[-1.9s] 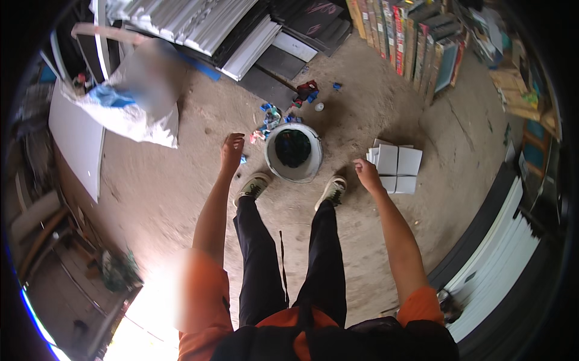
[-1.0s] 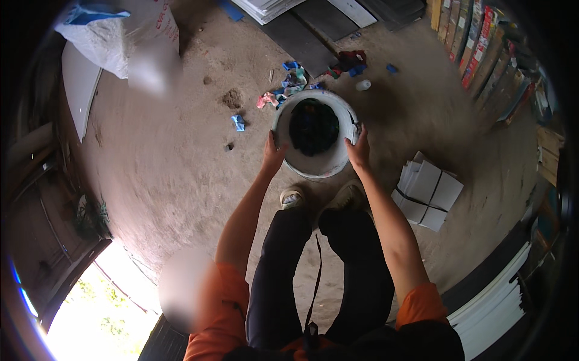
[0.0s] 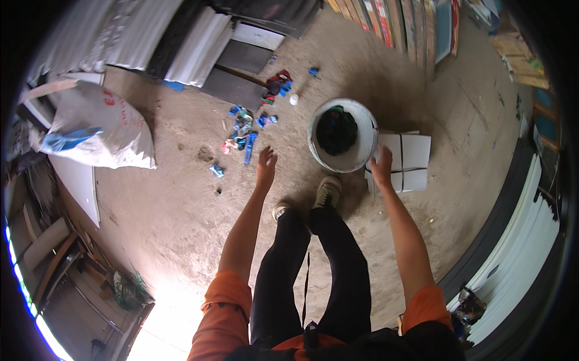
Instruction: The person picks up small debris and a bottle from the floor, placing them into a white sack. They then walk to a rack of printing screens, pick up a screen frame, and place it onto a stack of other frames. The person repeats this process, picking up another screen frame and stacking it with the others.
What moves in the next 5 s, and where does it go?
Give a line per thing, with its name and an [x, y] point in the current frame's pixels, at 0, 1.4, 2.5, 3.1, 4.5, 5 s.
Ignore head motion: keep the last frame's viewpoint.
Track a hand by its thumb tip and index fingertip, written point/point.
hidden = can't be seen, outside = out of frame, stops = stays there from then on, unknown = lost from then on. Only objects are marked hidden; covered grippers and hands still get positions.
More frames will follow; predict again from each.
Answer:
bunch of colorful scraps: [242, 125] [242, 125] [259, 118] [242, 123] [239, 125] [203, 143]
left hand: [277, 156]/[269, 146] [274, 103]/[269, 91] [254, 122]/[253, 118] [241, 148]/[226, 140] [221, 173]/[216, 169] [198, 151]/[195, 145]
right hand: [371, 157]/[379, 144] [316, 75]/[316, 71] [270, 113]/[263, 109] [245, 117]/[236, 110] [244, 123]/[236, 120] [206, 144]/[198, 140]

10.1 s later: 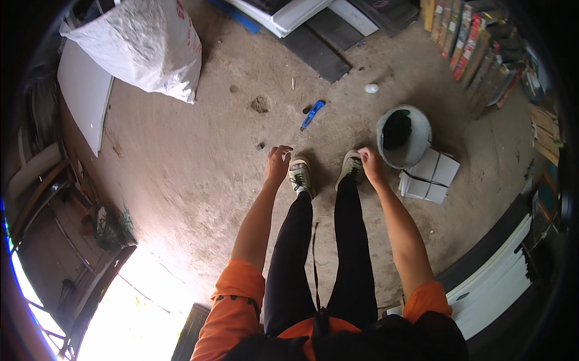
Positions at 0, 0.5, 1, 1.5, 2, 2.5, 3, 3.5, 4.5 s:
small translucent bottle: [371, 88] [371, 88] [371, 88] [368, 89] [353, 93] [311, 113] [304, 109] [299, 124] [296, 115]
black bottle cap: [307, 110] [307, 110] [308, 106] [380, 87] [363, 89] [322, 99] [313, 95] [313, 103] [303, 101]
left hand: [289, 154]/[290, 149] [276, 113]/[277, 111] [288, 93]/[290, 91] [367, 95]/[369, 79] [353, 98]/[355, 87] [316, 113]/[314, 109] [308, 106]/[307, 103] [301, 108]/[309, 120] [302, 114]/[296, 109]
right hand: [363, 153]/[361, 151] [302, 116]/[301, 110] [308, 109]/[308, 105] [379, 92]/[381, 85] [365, 95]/[364, 88] [319, 103]/[322, 98] [316, 102]/[310, 95] [309, 111]/[310, 103] [304, 101]/[304, 96]

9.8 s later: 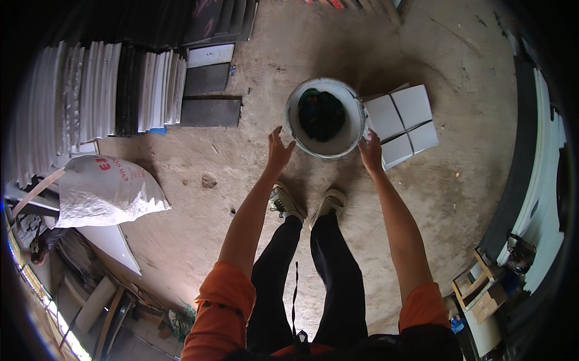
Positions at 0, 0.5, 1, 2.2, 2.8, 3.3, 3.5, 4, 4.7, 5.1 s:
white plastic bucket: [325, 117] [318, 120] [215, 170] [184, 167] stops
left hand: [293, 142]/[279, 125] [291, 137]/[277, 122] [215, 206]/[200, 201] [189, 194]/[178, 195] [202, 260]/[191, 257] [245, 283]/[236, 276] [272, 288]/[262, 282] [371, 265]/[368, 256] [477, 175]/[478, 163] [504, 104]/[501, 92]
right hand: [360, 143]/[369, 130] [360, 130]/[365, 117] [249, 139]/[243, 124] [198, 133]/[193, 125] [204, 169]/[201, 164] [395, 194]/[395, 186] [431, 233]/[432, 232] [474, 252]/[472, 251] [517, 202]/[515, 200] [535, 142]/[532, 141]

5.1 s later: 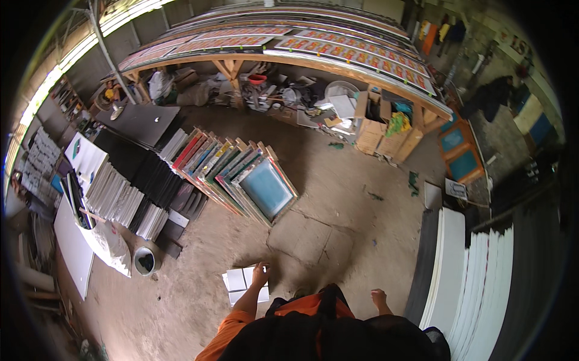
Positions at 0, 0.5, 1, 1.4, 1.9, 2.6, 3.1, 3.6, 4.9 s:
light blue screen frame: [267, 189] [267, 189] [267, 189] [267, 189] [267, 189] [267, 189] [271, 191] [285, 195] [245, 92]
green screen frame: hidden [250, 171] [250, 171] [250, 171] [250, 171] [250, 171] [256, 177] [265, 191] [249, 69]
left hand: [270, 269]/[268, 263] [282, 239]/[278, 236] [292, 193]/[288, 192] [286, 166]/[282, 166] [303, 167]/[300, 170] [258, 169]/[256, 177] [265, 175]/[267, 184] [274, 186]/[281, 196] [241, 71]/[235, 85]
right hand: [373, 292]/[372, 292] [384, 215]/[383, 216] [359, 140]/[358, 141] [329, 117]/[328, 118] [277, 117]/[276, 119] [256, 159]/[247, 159] [264, 165]/[252, 165] [274, 178]/[260, 181] [249, 60]/[240, 58]

